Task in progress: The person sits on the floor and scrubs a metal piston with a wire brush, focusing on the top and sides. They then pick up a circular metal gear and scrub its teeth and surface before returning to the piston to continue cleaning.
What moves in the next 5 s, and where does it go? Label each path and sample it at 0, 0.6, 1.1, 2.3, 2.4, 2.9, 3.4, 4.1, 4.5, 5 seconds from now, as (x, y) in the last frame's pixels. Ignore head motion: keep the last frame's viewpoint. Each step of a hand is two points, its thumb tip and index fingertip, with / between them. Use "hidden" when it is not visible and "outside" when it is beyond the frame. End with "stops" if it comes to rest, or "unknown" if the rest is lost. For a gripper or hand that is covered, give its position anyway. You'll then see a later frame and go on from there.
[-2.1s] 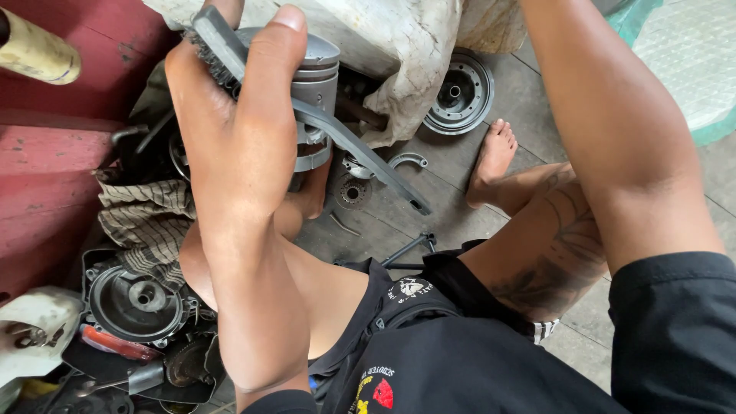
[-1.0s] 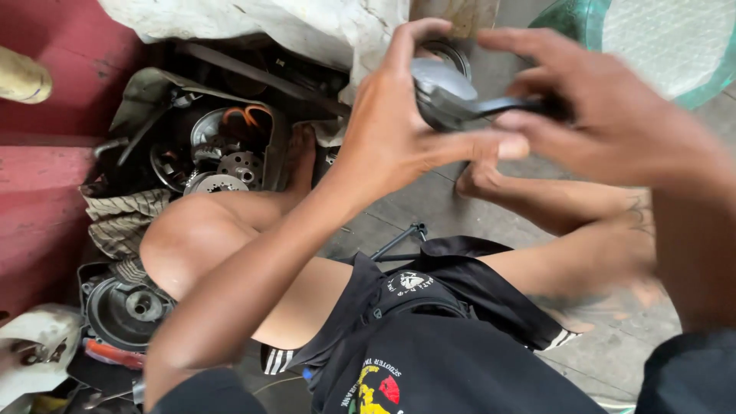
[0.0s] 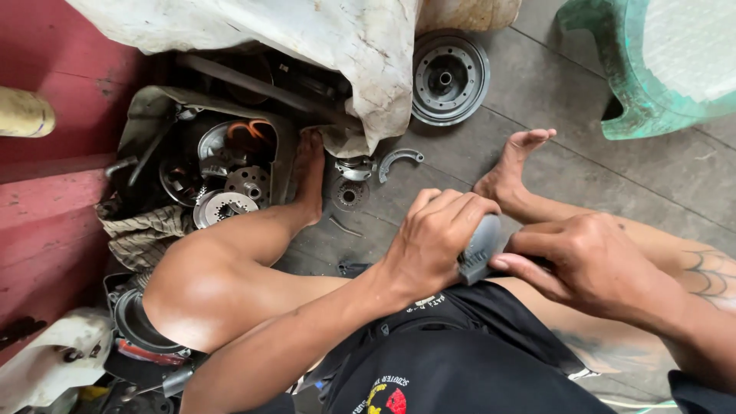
metal piston: (481, 239) (483, 240) (483, 240) (529, 279) (540, 274) (538, 229) (576, 250) (528, 286) (514, 275) (528, 279)
dark-handled wire brush: (504, 255) (509, 268) (512, 271) (605, 246) (608, 234) (599, 214) (635, 261) (562, 303) (568, 298) (586, 298)
left hand: (483, 251)/(494, 214) (483, 252)/(496, 212) (484, 258)/(500, 212) (532, 296)/(565, 257) (543, 293)/(576, 261) (560, 264)/(570, 211) (596, 280)/(605, 220) (548, 307)/(553, 253) (533, 305)/(542, 243) (548, 312)/(560, 245)
right hand: (509, 255)/(536, 259) (513, 268)/(546, 263) (515, 272)/(543, 262) (592, 258)/(615, 250) (602, 233)/(634, 249) (599, 222)/(626, 240) (625, 275)/(652, 280) (568, 303)/(618, 301) (565, 315)/(619, 307) (588, 311)/(623, 297)

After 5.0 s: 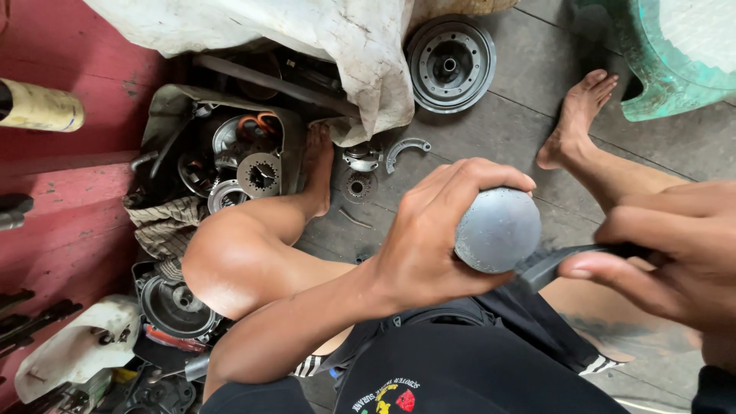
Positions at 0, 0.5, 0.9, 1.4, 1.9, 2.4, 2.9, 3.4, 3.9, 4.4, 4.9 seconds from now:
metal piston: (497, 230) (498, 236) (504, 235) (523, 248) (519, 246) (502, 238) (510, 242) (510, 242) (507, 227) (543, 206) (563, 204)
dark-handled wire brush: (569, 258) (556, 267) (578, 246) (599, 287) (579, 288) (577, 233) (573, 260) (563, 276) (565, 237) (619, 193) (641, 178)
left hand: (520, 265)/(524, 190) (526, 257)/(521, 198) (535, 253)/(529, 195) (548, 262)/(550, 203) (545, 262)/(548, 202) (537, 262)/(526, 202) (540, 260)/(535, 204) (539, 261)/(533, 202) (533, 251)/(528, 189) (565, 229)/(573, 165) (570, 229)/(600, 171)
right hand: (569, 270)/(609, 256) (562, 266)/(603, 254) (578, 265)/(614, 252) (608, 297)/(622, 272) (587, 284)/(612, 266) (576, 260)/(606, 255) (578, 269)/(613, 260) (571, 275)/(602, 269) (571, 234)/(610, 244) (607, 210)/(608, 193) (624, 207)/(646, 223)

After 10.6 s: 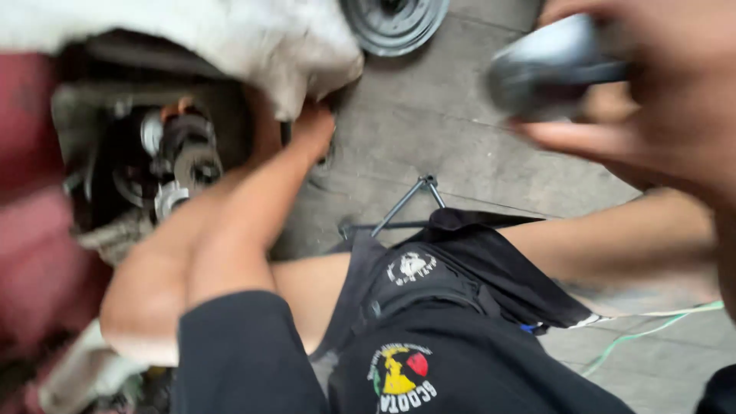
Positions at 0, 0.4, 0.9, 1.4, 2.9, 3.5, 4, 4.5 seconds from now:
dark-handled wire brush: hidden (461, 96) (451, 104) outside (442, 182) (470, 85) (475, 124) (452, 169)
grey metal caliper-like housing: hidden (331, 122) (391, 115) (395, 90) (400, 150) (444, 174) (372, 169) (331, 147)
left hand: (322, 123)/(320, 102) (315, 120)/(322, 106) (392, 129)/(392, 98) (427, 137)/(397, 47) (428, 179)/(376, 89) (436, 177)/(411, 112) (291, 178)/(358, 81) (224, 89)/(319, 82)

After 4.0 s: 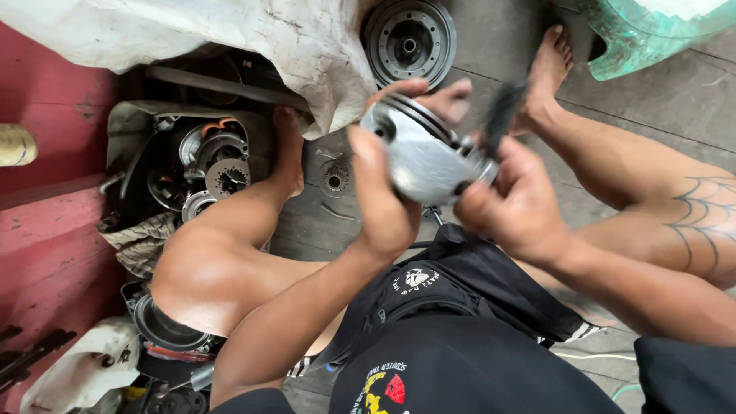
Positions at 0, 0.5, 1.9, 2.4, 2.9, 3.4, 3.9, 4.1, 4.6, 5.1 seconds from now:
dark-handled wire brush: (498, 127) (481, 157) (430, 194) (441, 200) (450, 186) (461, 177) (511, 187) (536, 75) (542, 153) (527, 171)
grey metal caliper-like housing: (423, 152) (387, 140) (385, 157) (393, 168) (414, 171) (419, 182) (444, 196) (441, 193) (443, 197) (418, 184)
left hand: (379, 140)/(422, 87) (318, 91)/(383, 93) (313, 111)/(378, 115) (328, 114)/(398, 134) (349, 127)/(420, 136) (360, 131)/(433, 144) (441, 137)/(427, 184) (444, 136)/(437, 189) (427, 120)/(493, 164) (407, 142)/(456, 124)
right hand: (477, 182)/(467, 137) (492, 173)/(474, 124) (471, 208)/(435, 187) (484, 200)/(454, 188) (481, 227)/(446, 191) (499, 209)/(462, 189) (532, 170)/(484, 188) (556, 145)/(525, 148) (552, 151)/(537, 118) (521, 182)/(537, 142)

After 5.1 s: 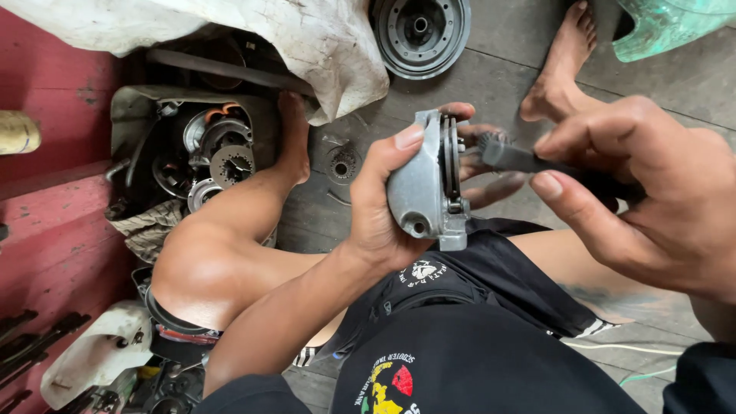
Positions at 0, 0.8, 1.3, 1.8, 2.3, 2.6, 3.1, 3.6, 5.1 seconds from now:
dark-handled wire brush: (546, 167) (578, 171) (496, 194) (503, 164) (543, 164) (555, 173) (544, 245) (515, 231) (511, 184)
grey metal caliper-like housing: (428, 181) (418, 189) (410, 159) (409, 156) (471, 160) (499, 167) (491, 244) (487, 197) (474, 186)
left hand: (418, 135)/(470, 115) (414, 150)/(465, 113) (388, 117)/(442, 106) (356, 123)/(409, 124) (432, 123)/(476, 131) (476, 147)/(503, 156) (529, 291)/(549, 188) (483, 210)/(488, 157) (475, 209)/(458, 161)
right hand: (539, 179)/(559, 136) (579, 189)/(588, 152) (515, 195)/(512, 164) (470, 211)/(490, 128) (517, 168)/(520, 132) (556, 165)/(550, 133) (541, 241)/(524, 202) (538, 208)/(566, 215) (548, 135)/(591, 178)

